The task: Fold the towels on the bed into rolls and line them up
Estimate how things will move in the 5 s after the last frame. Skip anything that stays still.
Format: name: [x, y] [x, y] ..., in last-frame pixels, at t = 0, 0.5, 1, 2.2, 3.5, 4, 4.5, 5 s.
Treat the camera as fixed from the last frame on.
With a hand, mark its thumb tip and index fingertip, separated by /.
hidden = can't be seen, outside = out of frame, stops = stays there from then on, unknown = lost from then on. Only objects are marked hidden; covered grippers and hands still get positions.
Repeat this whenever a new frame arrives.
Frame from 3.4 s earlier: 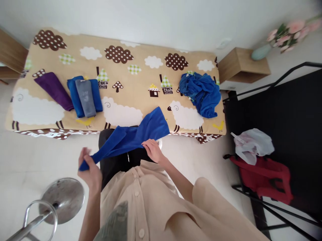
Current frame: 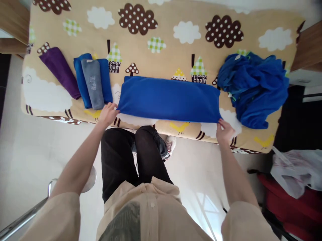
blue towel: [170, 100] [167, 108] [163, 104] [160, 107] [166, 101] [168, 101] [166, 100] [166, 99]
left hand: [118, 111]/[118, 112] [116, 120]/[119, 122] [153, 115]/[157, 109] [133, 88]/[128, 80] [127, 105]/[121, 98] [163, 125]/[163, 125] [168, 121]/[167, 124] [169, 120]/[165, 129]
right hand: [219, 123]/[217, 121] [208, 134]/[205, 132] [160, 115]/[161, 107] [198, 96]/[203, 89] [205, 122]/[210, 116] [192, 95]/[189, 91] [170, 84]/[169, 81] [171, 78]/[171, 75]

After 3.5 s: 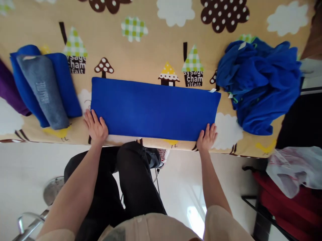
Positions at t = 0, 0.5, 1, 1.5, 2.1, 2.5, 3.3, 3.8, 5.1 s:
blue towel: [153, 110] [155, 113] [152, 110] [151, 111] [135, 113] hidden [137, 199] [136, 72] [144, 115]
left hand: [102, 119]/[93, 110] [150, 146]/[151, 144] [158, 136]/[156, 140] [158, 138]/[154, 148] [28, 114]/[65, 116] unknown
right hand: [202, 132]/[207, 123] [185, 102]/[181, 96] [156, 87]/[155, 83] [157, 79]/[157, 76] [221, 5]/[213, 20] unknown

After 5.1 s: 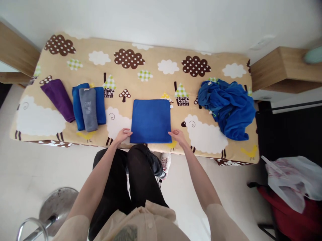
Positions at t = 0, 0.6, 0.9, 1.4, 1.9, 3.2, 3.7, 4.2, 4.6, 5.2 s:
blue towel: [151, 121] [152, 120] [152, 120] [151, 113] [151, 113] [152, 113] [152, 116] [152, 120] stops
left hand: [134, 133]/[130, 131] [135, 99]/[134, 99] [138, 101]/[137, 99] [139, 95]/[136, 92] [135, 132]/[131, 132] [149, 134]/[152, 127] [134, 136]/[139, 134] [133, 138]/[134, 136] [132, 137]/[131, 136] [136, 143]/[141, 138]
right hand: [168, 132]/[173, 133] [167, 98]/[169, 99] [166, 99]/[169, 99] [167, 93]/[169, 94] [168, 134]/[171, 133] [153, 133]/[153, 125] [168, 138]/[163, 133] [170, 139]/[169, 137] [169, 137]/[171, 138] [164, 145]/[161, 139]

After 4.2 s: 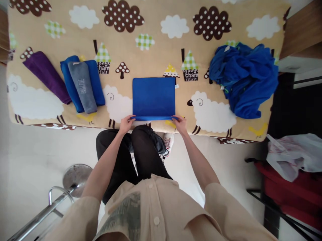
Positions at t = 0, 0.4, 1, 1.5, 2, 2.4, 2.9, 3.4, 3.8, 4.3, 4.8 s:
blue towel: [154, 99] [154, 102] [153, 101] [153, 103] [152, 106] [153, 106] [154, 105] [152, 109] [153, 108] [152, 108] [152, 112]
left hand: [134, 120]/[136, 117] [134, 118]/[133, 118] [138, 124]/[143, 119] [134, 123]/[140, 119] [134, 118]/[134, 115] [133, 118]/[132, 116] [137, 119]/[143, 113] [134, 119]/[135, 115] [132, 115]/[133, 112] [141, 121]/[148, 115] [138, 122]/[144, 117]
right hand: [173, 119]/[172, 117] [173, 117]/[175, 118] [167, 125]/[164, 119] [174, 123]/[166, 118] [175, 118]/[175, 120] [175, 115]/[175, 117] [169, 119]/[164, 112] [172, 118]/[171, 115] [172, 115]/[174, 115] [163, 124]/[157, 117] [173, 120]/[167, 115]

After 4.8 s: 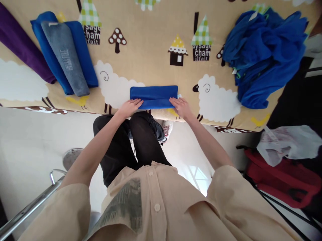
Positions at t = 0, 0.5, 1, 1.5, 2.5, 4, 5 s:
blue towel: [154, 97] [154, 98] [153, 97] [151, 94] [96, 66] [92, 57] [92, 57]
blue towel: hidden hidden hidden hidden hidden [236, 90] [157, 182]
left hand: [136, 108]/[143, 102] [132, 96]/[131, 95] [136, 109]/[134, 111] [132, 88]/[131, 88] [66, 63]/[66, 61] [131, 127]/[132, 122] [120, 217]/[136, 226]
right hand: [175, 107]/[168, 100] [173, 96]/[175, 96] [170, 99]/[170, 88] [166, 101]/[166, 97] [102, 94]/[103, 72] [195, 112]/[195, 109] [182, 172]/[179, 172]

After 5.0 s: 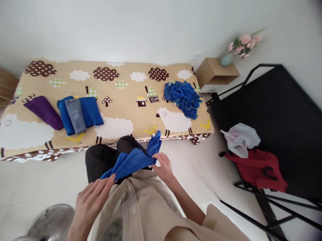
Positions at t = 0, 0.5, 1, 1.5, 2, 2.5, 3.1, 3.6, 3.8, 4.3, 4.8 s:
blue towel: [133, 161] [127, 176] [119, 182] [139, 157] [137, 128] [144, 116] [143, 115] [143, 120] stops
right hand: [155, 161]/[151, 159] [187, 171]/[178, 163] [218, 178]/[215, 175] [231, 151]/[228, 147] [210, 129]/[208, 129] [193, 106]/[189, 105] [180, 126]/[177, 125] [174, 129]/[174, 128] [144, 125]/[144, 120] [169, 121]/[172, 117] [139, 120]/[139, 116]

